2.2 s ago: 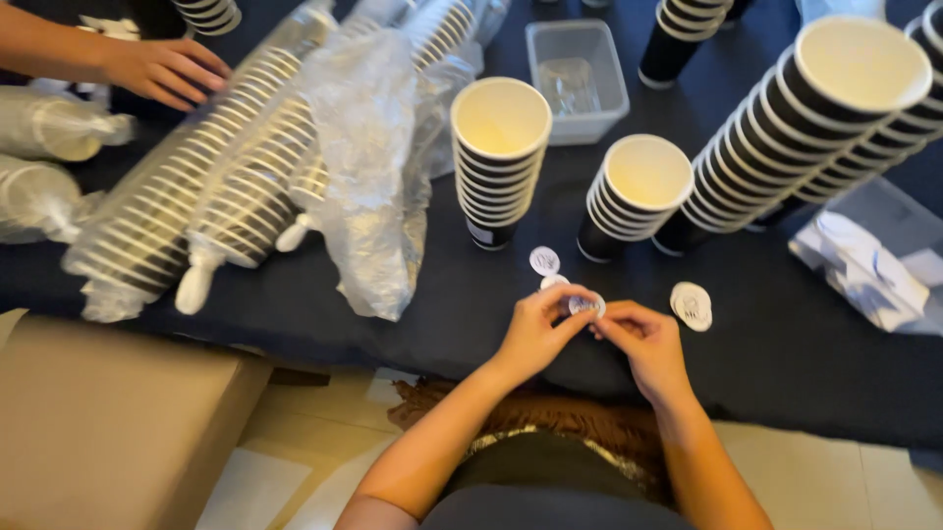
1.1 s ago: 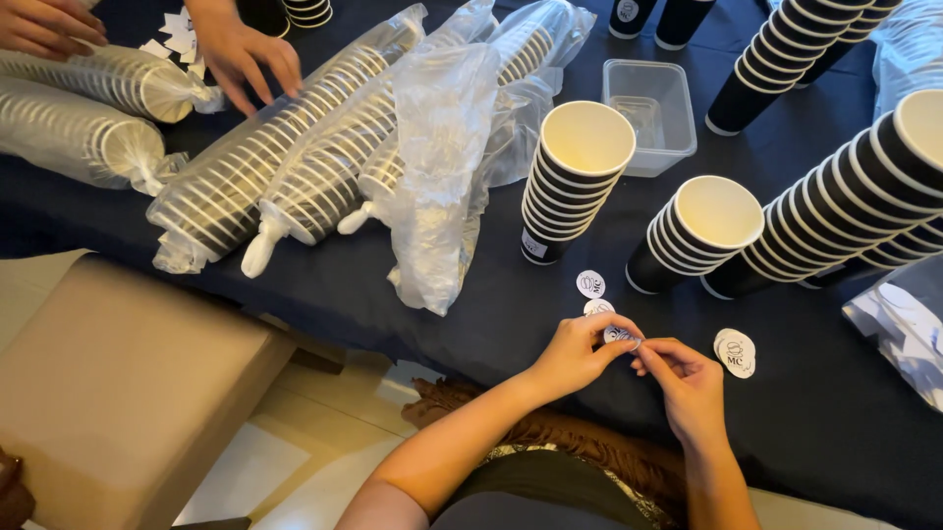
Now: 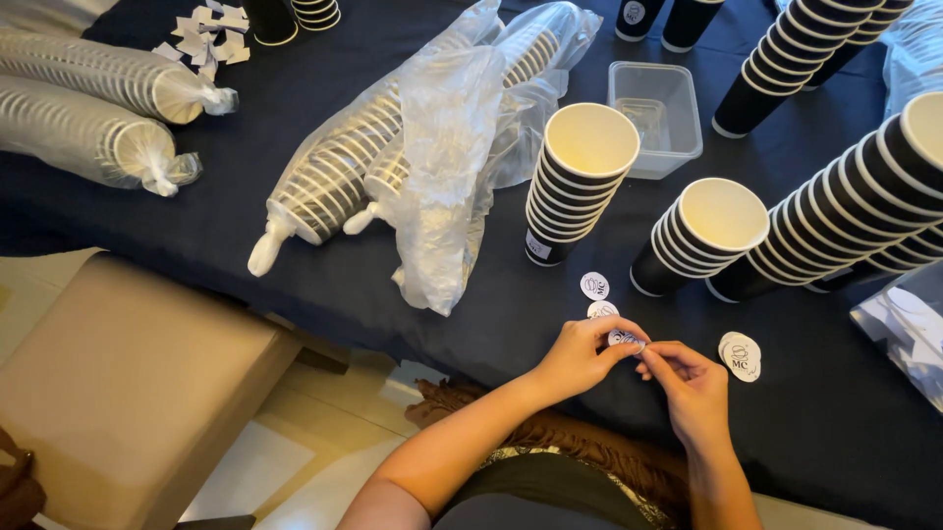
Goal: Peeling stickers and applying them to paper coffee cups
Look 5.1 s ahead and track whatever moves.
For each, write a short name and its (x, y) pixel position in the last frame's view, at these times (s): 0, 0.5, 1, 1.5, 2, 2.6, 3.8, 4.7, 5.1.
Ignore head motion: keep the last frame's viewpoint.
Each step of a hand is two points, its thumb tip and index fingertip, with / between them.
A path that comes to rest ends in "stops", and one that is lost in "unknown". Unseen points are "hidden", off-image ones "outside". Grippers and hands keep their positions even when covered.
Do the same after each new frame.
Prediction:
round white logo sticker: (625, 340) (633, 336) (638, 346) (631, 337) (632, 337) (639, 377) hidden (729, 321) (672, 338)
black paper coffee cup: (721, 222) (721, 222) (721, 222) (721, 222) (721, 222) (721, 222) (839, 237) (662, 285) (660, 304)
white sticker backing paper: hidden hidden hidden (644, 343) outside (928, 296) hidden hidden hidden
left hand: (639, 346)/(645, 341) (645, 348)/(646, 336) (651, 357)/(650, 343) (633, 331)/(632, 331) (622, 325)/(620, 314) (633, 366)/(612, 334) (721, 316)/(682, 178) (666, 306)/(645, 249) (639, 289)/(639, 236)
right hand: (646, 355)/(642, 349) (653, 353)/(649, 351) (653, 359)/(647, 356) (656, 361)/(653, 360) outside (649, 369)/(637, 364) (804, 250)/(930, 191) (750, 326)/(743, 329) (691, 343)/(702, 345)

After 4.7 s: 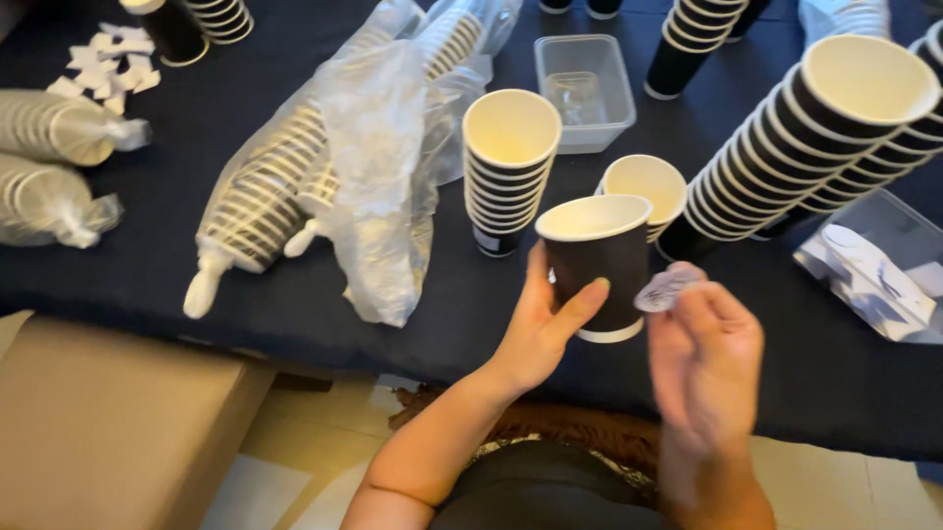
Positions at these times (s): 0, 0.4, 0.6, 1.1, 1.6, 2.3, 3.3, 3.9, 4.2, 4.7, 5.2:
round white logo sticker: (662, 293) (609, 318) (603, 311) (621, 336) hidden hidden hidden hidden hidden hidden hidden
round white logo sticker: hidden hidden hidden hidden hidden hidden (619, 300) (617, 312) (624, 318) (612, 342) (608, 345)
black paper coffee cup: (598, 265) (598, 285) (596, 289) (618, 307) (550, 293) (495, 288) stops
left hand: (599, 288)/(576, 231) (569, 276)/(567, 220) (570, 289)/(569, 224) (611, 318)/(579, 241) (554, 345)/(490, 251) (517, 320)/(453, 253) (570, 346)/(580, 330) (607, 313)/(618, 302) (616, 321)/(626, 313) (630, 357)/(621, 334) (633, 368)/(620, 345)
right hand: (681, 295)/(676, 298) (628, 320)/(638, 321) (622, 314)/(634, 313) (634, 302)/(664, 330) (562, 321)/(574, 286) (532, 315)/(533, 274) (614, 318)/(628, 282) (628, 314)/(632, 304) (632, 335)/(638, 331) (638, 351)/(636, 350) (636, 357)/(634, 362)

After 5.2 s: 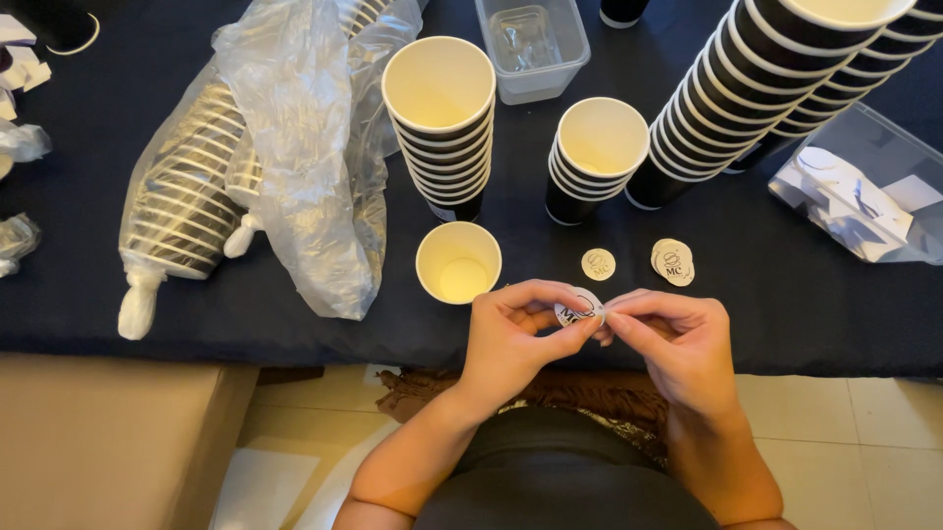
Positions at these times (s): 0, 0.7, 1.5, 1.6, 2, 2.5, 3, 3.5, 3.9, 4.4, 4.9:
round white logo sticker: (578, 308) (582, 314) (584, 312) (583, 312) (583, 311) (583, 309) (604, 302) (568, 277) (607, 270) (613, 292) (655, 212)
white sticker backing paper: hidden hidden hidden hidden hidden hidden hidden (722, 234) (835, 156) (835, 156) hidden
left hand: (603, 332)/(588, 308) (603, 341)/(592, 314) (605, 331)/(595, 303) (604, 328)/(594, 302) (604, 320)/(595, 299) (599, 315)/(594, 296) (622, 318)/(613, 289) (554, 271)/(565, 271) (602, 296)/(588, 268) (625, 303)/(623, 296) (631, 246)/(560, 180)
right hand: (606, 318)/(605, 323) (608, 327)/(607, 332) (609, 322)/(610, 327) (607, 322)/(609, 327) (605, 318)/(606, 320) (607, 312)/(605, 320) (619, 302)/(615, 307) (749, 245)/(742, 261) (773, 219)/(762, 241) (632, 277)/(633, 258) (657, 226)/(681, 216)

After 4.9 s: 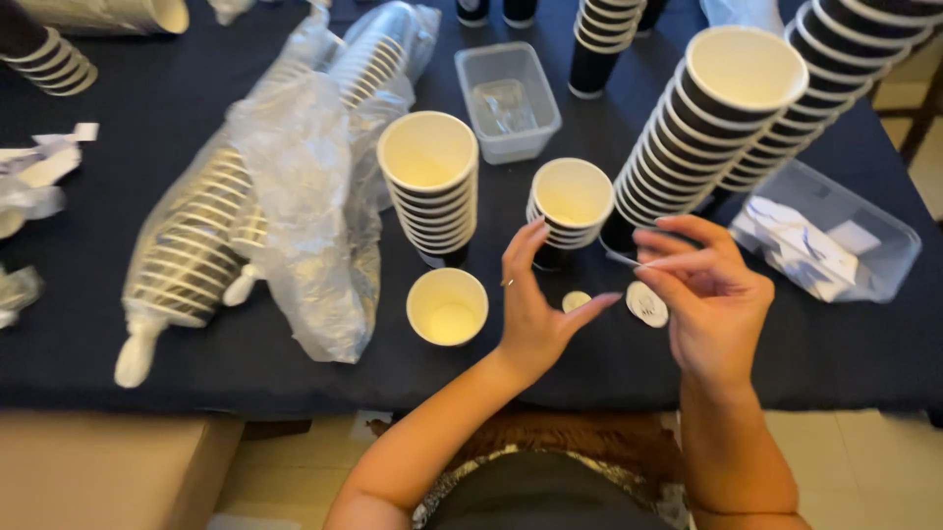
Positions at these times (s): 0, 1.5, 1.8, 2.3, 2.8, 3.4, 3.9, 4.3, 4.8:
round white logo sticker: (625, 259) (781, 190) (665, 327) (645, 324) (628, 333) (602, 331) (513, 324) hidden hidden
black paper coffee cup: (570, 199) (579, 270) (601, 278) (605, 304) (605, 316) (580, 310) (521, 309) (422, 303) (455, 286)
left hand: (606, 290)/(540, 233) (601, 320)/(525, 217) (563, 293)/(590, 254) (587, 322)/(594, 262) (585, 338)/(595, 276) (596, 354)/(569, 266) (512, 356)/(506, 283) (492, 333)/(426, 281) (498, 309)/(397, 255)
right hand: (628, 271)/(648, 262) (752, 299)/(813, 220) (699, 321)/(705, 303) (653, 314)/(649, 293) (618, 321)/(626, 317) (580, 312)/(611, 262) (607, 286)/(691, 228) (578, 320)/(599, 285) (596, 299)/(598, 290)

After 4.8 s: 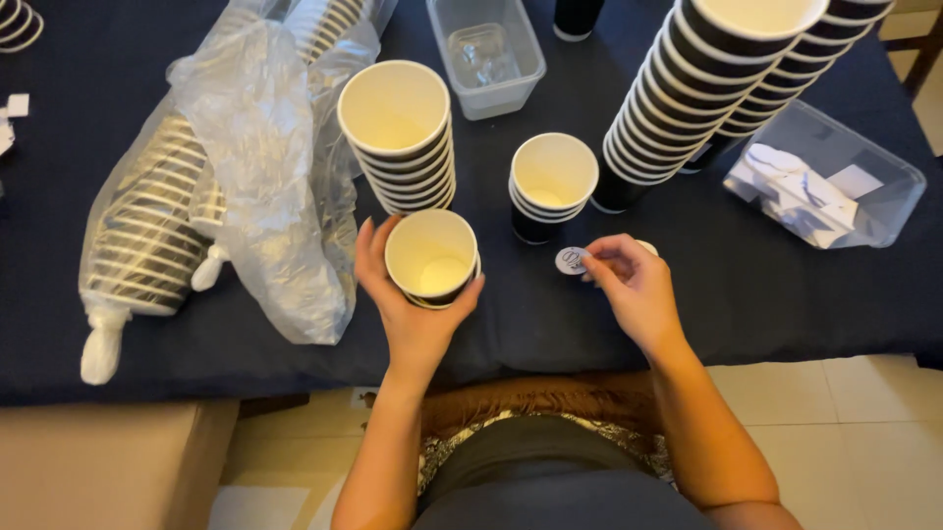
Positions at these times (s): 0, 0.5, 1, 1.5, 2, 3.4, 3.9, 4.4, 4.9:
round white logo sticker: (572, 261) (561, 298) (567, 315) (554, 327) (556, 333) (591, 334) (578, 338) (600, 404) (605, 366)
white sticker backing paper: hidden hidden hidden hidden hidden hidden (852, 152) (796, 169) (796, 169)
left hand: (479, 280)/(365, 227) (572, 310)/(565, 293) (560, 318)/(567, 314) (573, 340)/(562, 316) (574, 347)/(564, 321) (606, 351)/(582, 356) (580, 328)/(559, 290) (595, 393)/(571, 290) (580, 361)/(544, 278)
right hand: (584, 262)/(586, 253) (583, 302)/(581, 298) (584, 325)/(587, 318) (584, 338)/(583, 338) (585, 343)/(586, 347) (596, 352)/(597, 354) (844, 170)/(847, 179) (603, 384)/(604, 386) (615, 365)/(623, 360)

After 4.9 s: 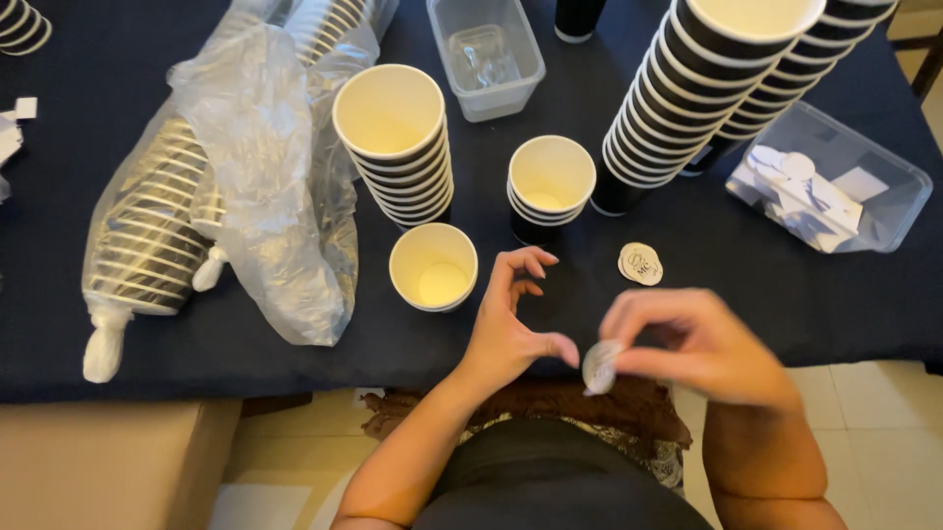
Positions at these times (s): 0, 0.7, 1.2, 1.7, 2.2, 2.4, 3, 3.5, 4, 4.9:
round white logo sticker: (600, 367) (522, 150) (810, 111) (766, 223) (677, 175) (725, 192) (580, 313) (571, 309) (521, 290) (449, 263)
black paper coffee cup: (551, 180) (555, 219) (658, 231) (652, 363) (630, 295) (595, 280) (557, 287) (554, 286) (417, 252) (408, 228)
short stack of black paper cups: (548, 193) (539, 235) (545, 238) (533, 223) stops
left hand: (575, 361)/(540, 277) (588, 257)/(522, 189) (592, 296)/(493, 210) (601, 400)/(623, 318) (652, 386)/(558, 274) (621, 357)/(544, 253) (548, 297)/(543, 265) (560, 307)/(537, 264) (516, 302)/(509, 247) (440, 275)/(379, 223)
right hand: (609, 365)/(617, 360) (512, 246)/(542, 152) (705, 269)/(822, 124) (729, 415)/(735, 212) (629, 320)/(692, 200) (619, 326)/(668, 247) (595, 318)/(607, 321) (577, 307)/(596, 316) (594, 266)/(616, 272) (676, 241)/(678, 236)

